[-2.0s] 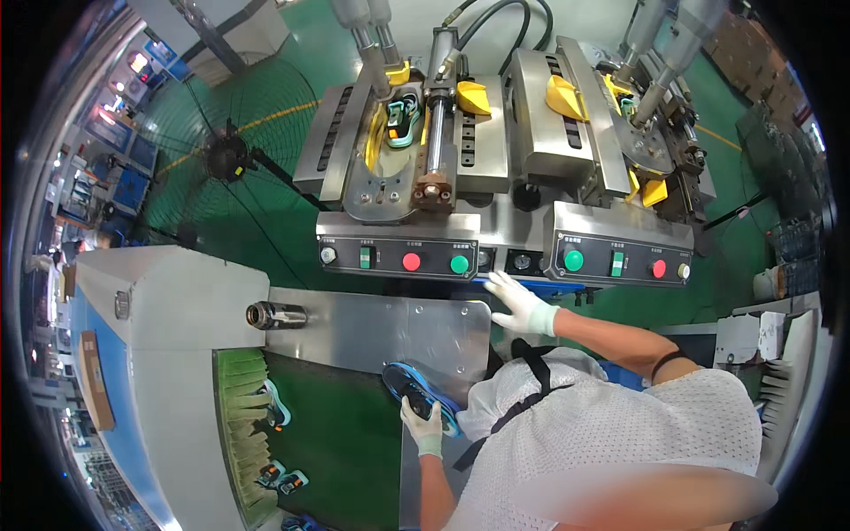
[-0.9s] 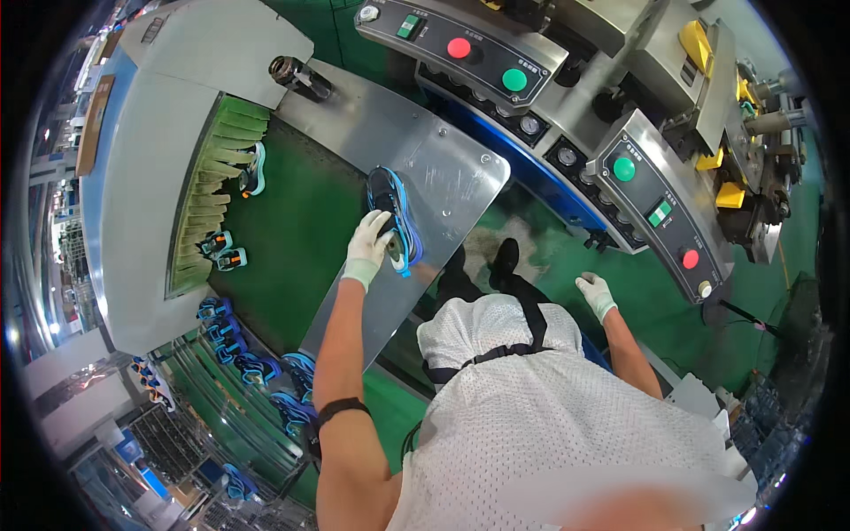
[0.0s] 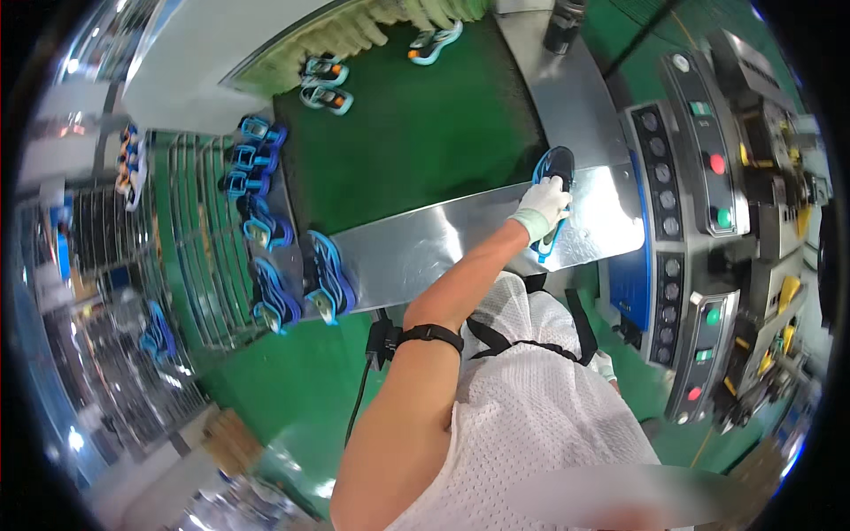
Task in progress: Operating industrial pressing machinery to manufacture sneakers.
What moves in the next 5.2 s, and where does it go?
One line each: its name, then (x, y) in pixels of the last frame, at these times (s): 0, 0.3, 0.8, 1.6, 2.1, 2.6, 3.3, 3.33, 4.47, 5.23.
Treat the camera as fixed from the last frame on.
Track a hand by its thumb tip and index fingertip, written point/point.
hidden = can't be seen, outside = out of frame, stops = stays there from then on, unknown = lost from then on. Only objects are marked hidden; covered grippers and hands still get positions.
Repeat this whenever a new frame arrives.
black and blue sneaker: (551, 199) (487, 212) (448, 239) (448, 239) (448, 239) (472, 227) (503, 211) (485, 200) outside hidden
black and blue sneaker: (328, 275) (328, 275) (328, 275) (328, 275) (322, 283) (478, 220) (437, 236) (418, 232) outside outside
left hand: (565, 215)/(566, 203) (503, 224)/(499, 209) (421, 274)/(400, 257) (314, 290)/(313, 278) (329, 293)/(306, 286) (461, 232)/(438, 208) (456, 244)/(426, 237) (447, 246)/(422, 234) (589, 528)/outside (575, 280)/(575, 277)
right hand: (588, 348)/(585, 344) (634, 295)/(632, 292) (605, 260)/(603, 254) (591, 256)/(592, 253) (575, 276)/(576, 274) (576, 266)/(576, 254) (489, 236)/(514, 212) (482, 234)/(507, 208) outside (612, 436)/(618, 426)

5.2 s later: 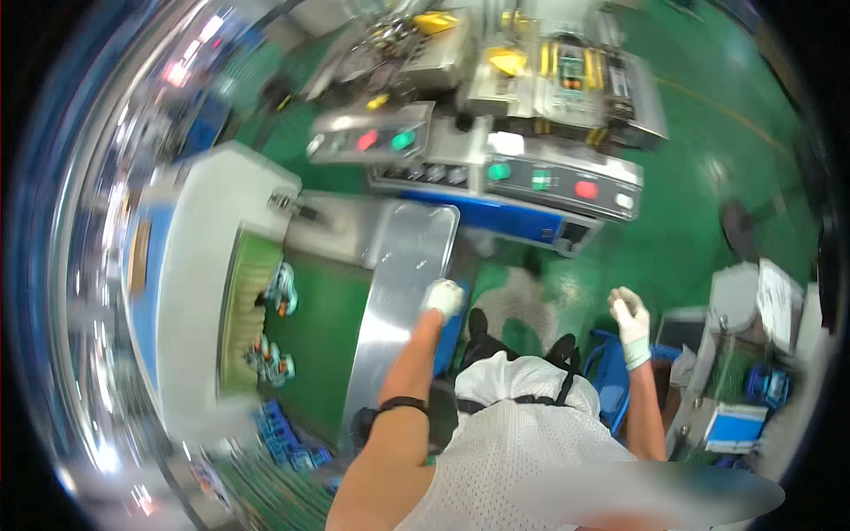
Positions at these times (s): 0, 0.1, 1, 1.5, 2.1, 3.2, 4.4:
black and mint sneaker: (571, 66) (571, 66) (571, 66) (571, 66) (571, 66) (388, 238) (411, 179)
black and mint sneaker: (279, 369) (279, 369) (279, 376) (333, 278) (611, 149) (577, 83) (559, 36)
left hand: (462, 292)/(463, 290) (372, 303)/(373, 304) (279, 383)/(278, 382) (346, 284)/(343, 272) (564, 74)/(550, 60) (377, 255)/(364, 243) unknown
right hand: (623, 305)/(623, 293) (578, 299)/(578, 287) (421, 290)/(429, 282) (362, 300)/(362, 285) (606, 166)/(604, 157) (568, 80)/(589, 82) outside

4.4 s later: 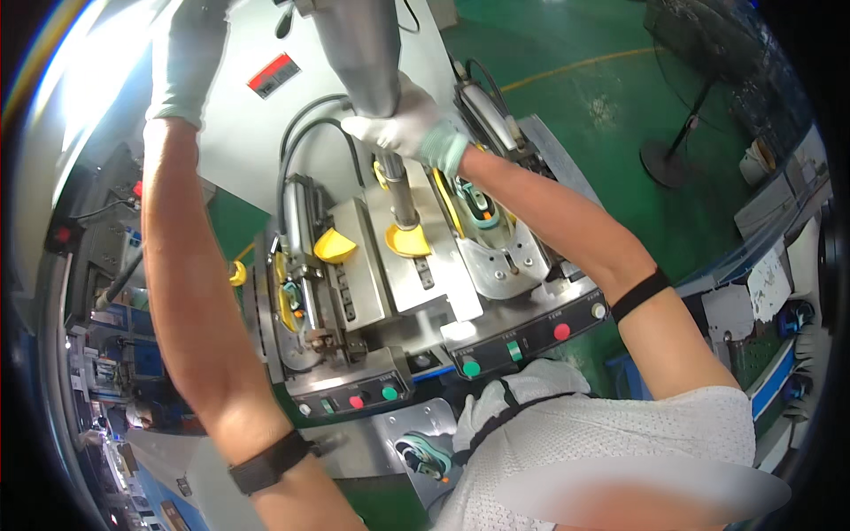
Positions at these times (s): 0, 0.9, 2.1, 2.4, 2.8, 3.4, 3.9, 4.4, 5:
black and mint sneaker: (344, 520) (344, 520) (344, 520) (344, 520) (344, 520) (359, 507) (373, 482) (379, 352) (408, 339)
left hand: outside (315, 329)/(291, 312) (439, 454)/(412, 452) (440, 459)/(414, 456) (433, 459)/(410, 461) (363, 505)/(358, 511) (371, 500)/(363, 486) (315, 328)/(303, 304) (274, 295)/(260, 297)
right hand: (337, 133)/(354, 102) (416, 235)/(416, 176) (602, 406)/(608, 406) (568, 386)/(572, 379) (558, 368)/(560, 362) (543, 417)/(545, 401) (387, 463)/(393, 470) (404, 390)/(388, 367) (428, 388)/(403, 349)

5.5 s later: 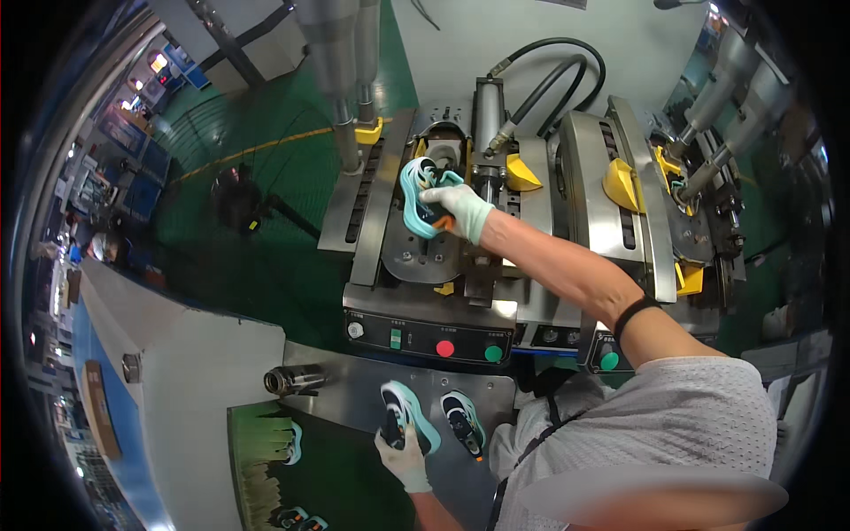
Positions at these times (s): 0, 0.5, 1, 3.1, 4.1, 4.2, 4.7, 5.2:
black and mint sneaker: (464, 423) (464, 423) (464, 423) (462, 411) (729, 512) (719, 521) (746, 501) (746, 501)
black and mint sneaker: (408, 418) (441, 456) (427, 430) (433, 417) (745, 455) (751, 455) (767, 442) (767, 442)
black and mint sneaker: (429, 196) (440, 172) (445, 174) hidden hidden hidden hidden hidden
left hand: (408, 427)/(384, 427) (458, 463)/(434, 466) (443, 436)/(420, 438) (452, 433)/(423, 425) (726, 469)/(738, 445) (736, 463)/(753, 443) (663, 449)/(661, 440) (354, 512)/(344, 514)
right hand: (420, 195)/(421, 192) (427, 181)/(448, 172) (416, 174)/(433, 170) (461, 429)/(475, 401) (717, 518)/(721, 517) (714, 520)/(717, 524) (730, 459)/(741, 454) (584, 434)/(587, 413)

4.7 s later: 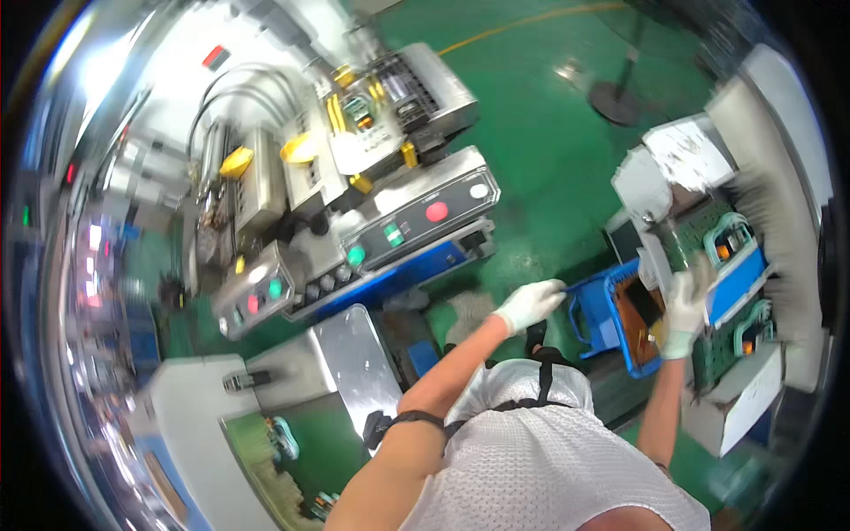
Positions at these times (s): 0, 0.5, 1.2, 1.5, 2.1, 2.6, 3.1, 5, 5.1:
black and mint sneaker: (359, 113) (359, 113) (359, 113) (359, 113) (359, 113) (362, 111) (329, 320) (357, 354) (358, 358)
black and mint sneaker: (357, 499) (357, 499) (359, 465) (325, 383) (453, 184) (426, 146) (367, 101) (307, 85) (307, 85)
left hand: (561, 298)/(561, 290) (359, 465)/(359, 472) (341, 472)/(342, 470) (321, 385)/(316, 378) (358, 117)/(342, 114) (341, 112)/(339, 114) (316, 343)/(311, 325) (370, 360)/(349, 357) (372, 363)/(351, 358)
right hand: (679, 276)/(700, 262) (484, 317)/(483, 297) (372, 416)/(363, 407) (348, 391)/(338, 378) (451, 201)/(448, 191) (427, 165)/(437, 144) (367, 110)/(385, 98) (539, 326)/(549, 324) (533, 322)/(542, 322)

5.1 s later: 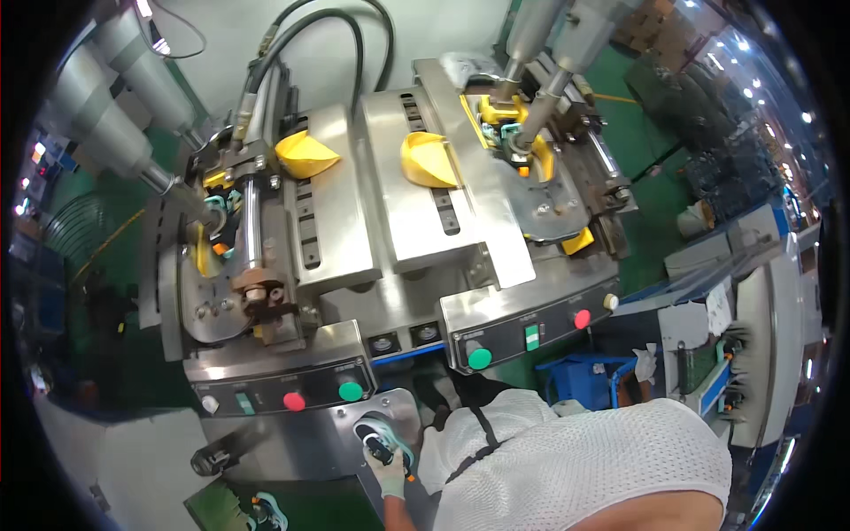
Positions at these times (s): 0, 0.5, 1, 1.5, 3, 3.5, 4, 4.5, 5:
black and mint sneaker: (222, 223) (222, 223) (222, 223) (222, 223) (237, 220) (279, 432) (379, 471) (366, 466) (365, 462)
black and mint sneaker: (268, 512) (268, 512) (268, 512) (272, 503) (449, 331) (240, 250) (273, 194) (249, 219) (249, 219)
left hand: (399, 450)/(367, 441) (401, 451)/(370, 453) (403, 441)/(363, 436) (272, 506)/(252, 506) (234, 213)/(212, 218) (285, 447)/(262, 449) (398, 476)/(378, 480) (388, 467)/(368, 474) (388, 469)/(361, 471)
right hand: (551, 408)/(554, 407) (518, 369)/(516, 368) (517, 358)/(514, 355) (527, 389)/(531, 377) (479, 360)/(445, 337) (234, 247)/(235, 246) (261, 205)/(266, 198) (219, 312)/(217, 262) (431, 425)/(410, 394)

